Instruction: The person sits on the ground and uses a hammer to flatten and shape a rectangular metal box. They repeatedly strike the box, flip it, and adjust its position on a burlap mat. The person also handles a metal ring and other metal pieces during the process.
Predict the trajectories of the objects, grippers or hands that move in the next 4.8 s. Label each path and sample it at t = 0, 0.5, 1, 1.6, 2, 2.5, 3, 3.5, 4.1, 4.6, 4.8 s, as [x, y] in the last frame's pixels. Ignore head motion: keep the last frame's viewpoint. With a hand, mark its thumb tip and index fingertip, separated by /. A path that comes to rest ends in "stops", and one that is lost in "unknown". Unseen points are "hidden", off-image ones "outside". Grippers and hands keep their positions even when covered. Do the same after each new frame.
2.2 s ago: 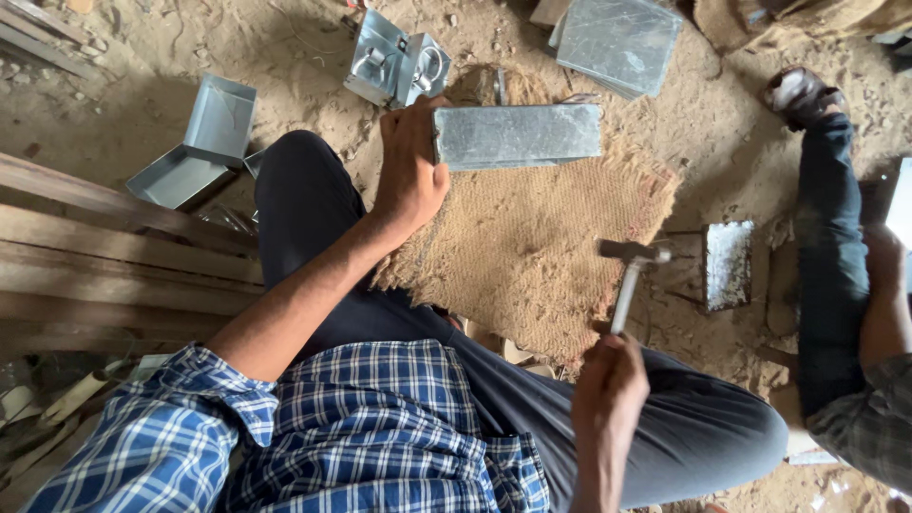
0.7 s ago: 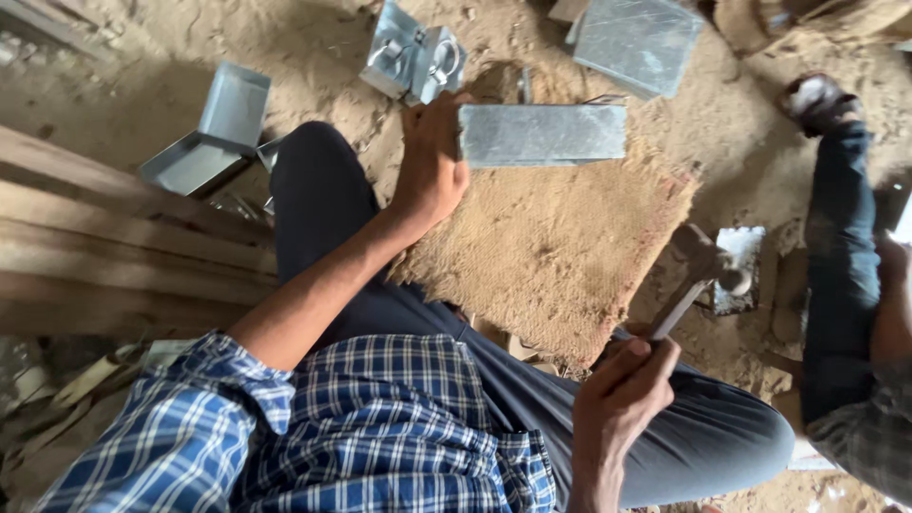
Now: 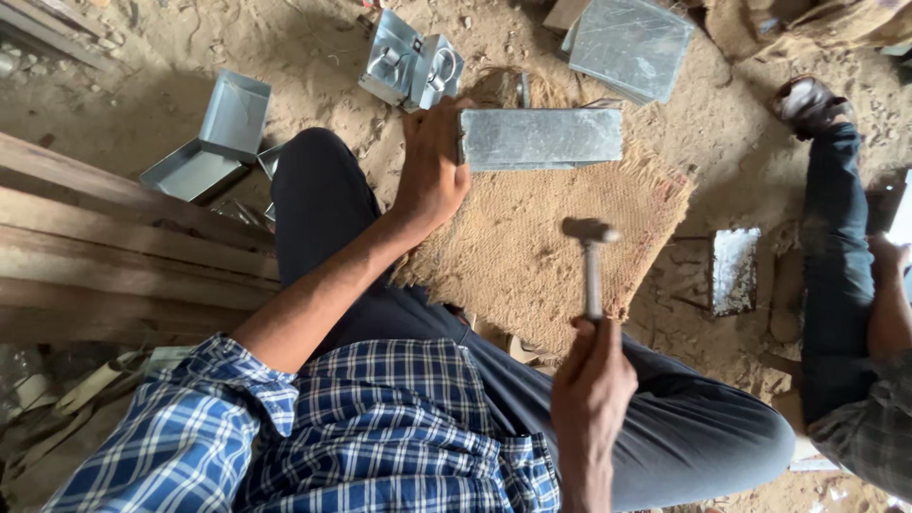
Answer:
small hammer: [593, 271] [608, 253] [645, 285] [765, 197] [772, 183] [680, 204] [761, 256] [676, 245] [610, 230] stops
left hand: [458, 139]/[473, 106] [457, 143]/[475, 111] [461, 143]/[475, 111] [453, 149]/[468, 116] [455, 153]/[470, 115] [457, 149]/[477, 122] [453, 160]/[473, 121] [457, 153]/[475, 115] stops
right hand: [590, 324]/[580, 330] [593, 307]/[581, 310] [604, 332]/[587, 332] [694, 234]/[678, 225] [728, 253]/[700, 258] [662, 257]/[648, 260] [699, 285]/[720, 262] [651, 300]/[632, 311] [585, 282]/[578, 286] [580, 285]/[587, 276] [578, 278]/[580, 276]

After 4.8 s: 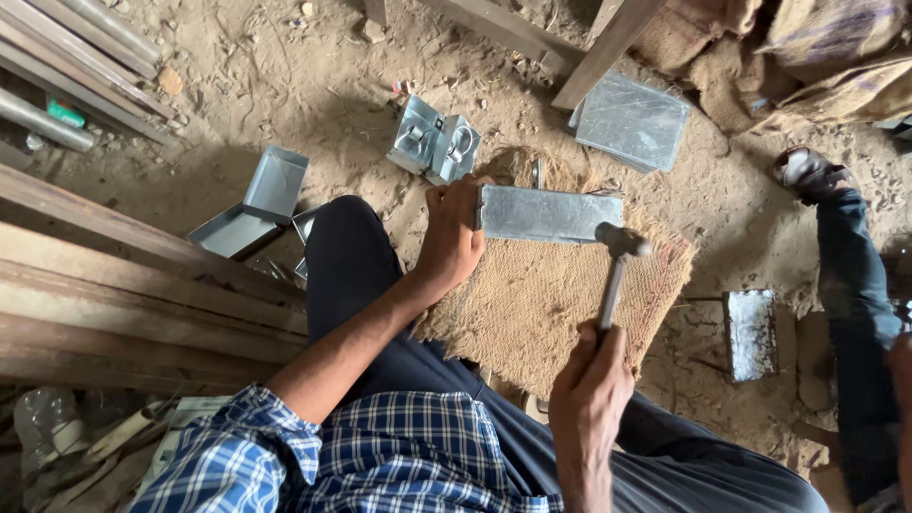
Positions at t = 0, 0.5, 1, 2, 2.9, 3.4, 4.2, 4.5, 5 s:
small hammer: [614, 282] [587, 285] [550, 280] [512, 268] [533, 224] [537, 218] [598, 232] [625, 237] [677, 225]
right hand: [585, 333]/[588, 331] [562, 333]/[568, 329] [541, 335]/[538, 338] [524, 329]/[527, 335] [531, 298]/[526, 298] [531, 281]/[532, 279] [586, 285]/[586, 286] [612, 295]/[600, 298] [654, 281]/[636, 283]

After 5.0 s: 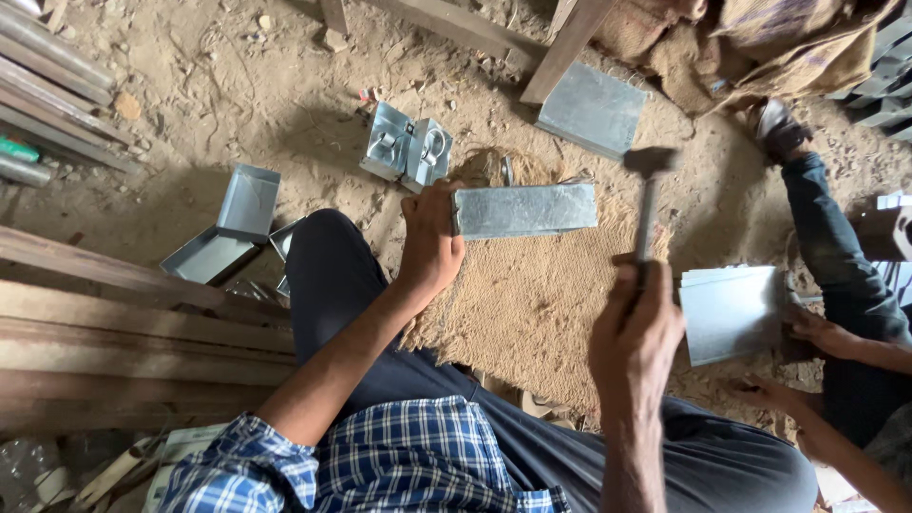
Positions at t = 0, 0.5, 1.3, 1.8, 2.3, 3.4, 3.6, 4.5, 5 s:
galvanized metal box with ring handle: [524, 209] [520, 210] [518, 210] [517, 210] [516, 209] [458, 187] [451, 196] [534, 194] [524, 192]
small hammer: [647, 212] [724, 204] [766, 242] [756, 278] [634, 300] [622, 300] [627, 302] [600, 292] [615, 299]
left hand: [450, 224]/[461, 192] [448, 220]/[463, 195] [448, 225]/[458, 191] [442, 222]/[458, 191] [445, 219]/[458, 187] [430, 187]/[429, 174] [430, 191]/[429, 178] [492, 156]/[516, 128] [498, 211]/[555, 160]
right hand: [629, 270]/[613, 272] [689, 273]/[676, 274] [695, 288]/[693, 275] [710, 320]/[687, 342] [617, 341]/[606, 347] [614, 333]/[604, 343] [617, 331]/[608, 345] [589, 326]/[579, 336] [603, 329]/[592, 347]

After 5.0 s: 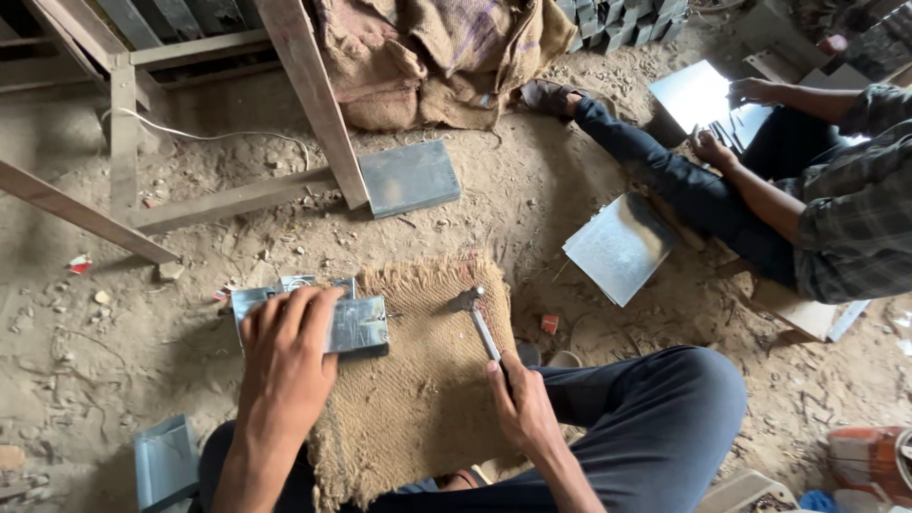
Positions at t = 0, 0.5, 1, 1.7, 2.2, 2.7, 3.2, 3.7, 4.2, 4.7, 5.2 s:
galvanized metal box with ring handle: [335, 326] [336, 338] [338, 338] [339, 340] [342, 336] [341, 336] [346, 336] [348, 334] [346, 338] [356, 337] [358, 334]
left hand: [332, 352]/[334, 291] [344, 356]/[308, 305] [356, 340]/[301, 331] [373, 339]/[301, 333] [377, 351]/[304, 325] [377, 362]/[317, 335] [367, 367]/[322, 337] [367, 371]/[325, 335] [380, 371]/[328, 340] stops

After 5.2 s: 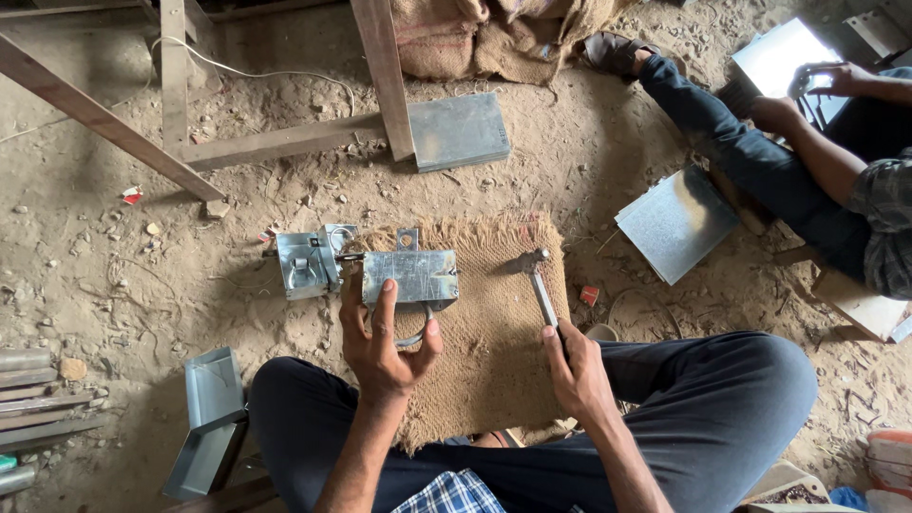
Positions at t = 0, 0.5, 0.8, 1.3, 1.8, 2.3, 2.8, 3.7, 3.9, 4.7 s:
galvanized metal box with ring handle: [409, 278] [408, 273] [421, 260] [429, 250] [423, 251] [427, 250] [431, 252] [415, 253] [420, 254] [399, 272]
small hammer: [543, 295] [540, 292] [544, 280] [542, 274] [543, 276] [541, 272] [528, 298] [551, 275] [556, 282] [502, 303]
left hand: [429, 317]/[385, 278] [437, 323]/[363, 296] [450, 323]/[354, 295] [424, 330]/[402, 313] [430, 332]/[397, 305] [429, 332]/[415, 325] [436, 330]/[412, 330] [429, 330]/[410, 334] [428, 331]/[407, 323] [427, 343]/[373, 329]
right hand: [548, 327]/[552, 351] [546, 322]/[551, 341] [552, 313]/[549, 337] [550, 309]/[553, 325] [547, 313]/[546, 324] [551, 318]/[546, 334] [527, 353]/[532, 359] [563, 329]/[564, 350] [559, 334]/[560, 349] [511, 332]/[522, 344]

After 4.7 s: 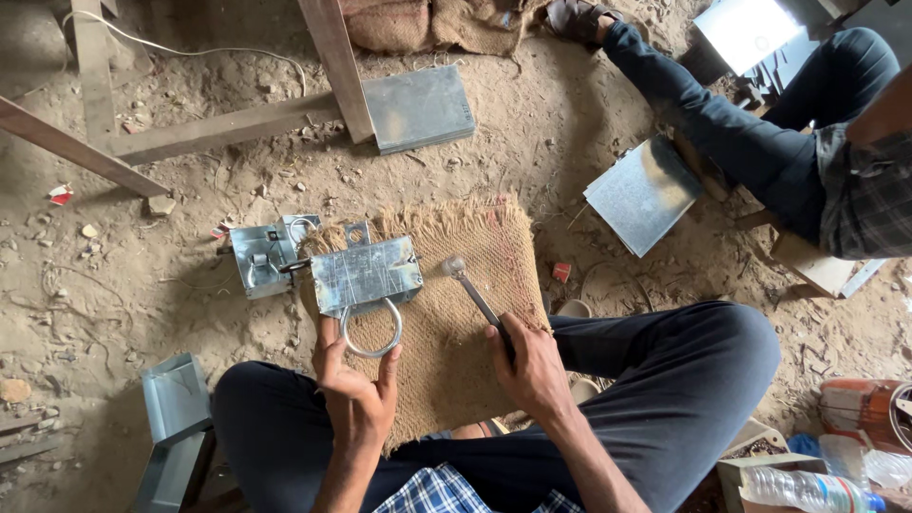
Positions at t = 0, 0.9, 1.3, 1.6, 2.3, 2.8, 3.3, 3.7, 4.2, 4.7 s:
galvanized metal box with ring handle: [366, 275] [366, 272] [368, 275] [369, 275] [370, 274] [368, 273] [371, 274] [361, 276] [346, 276] [337, 276]
left hand: [400, 348]/[341, 339] [402, 347]/[324, 319] [402, 343]/[328, 318] [402, 336]/[326, 314] [391, 305]/[332, 274] [362, 301]/[326, 277] [363, 299]/[330, 277] [356, 297]/[321, 281] [350, 301]/[300, 273] [355, 296]/[310, 271]

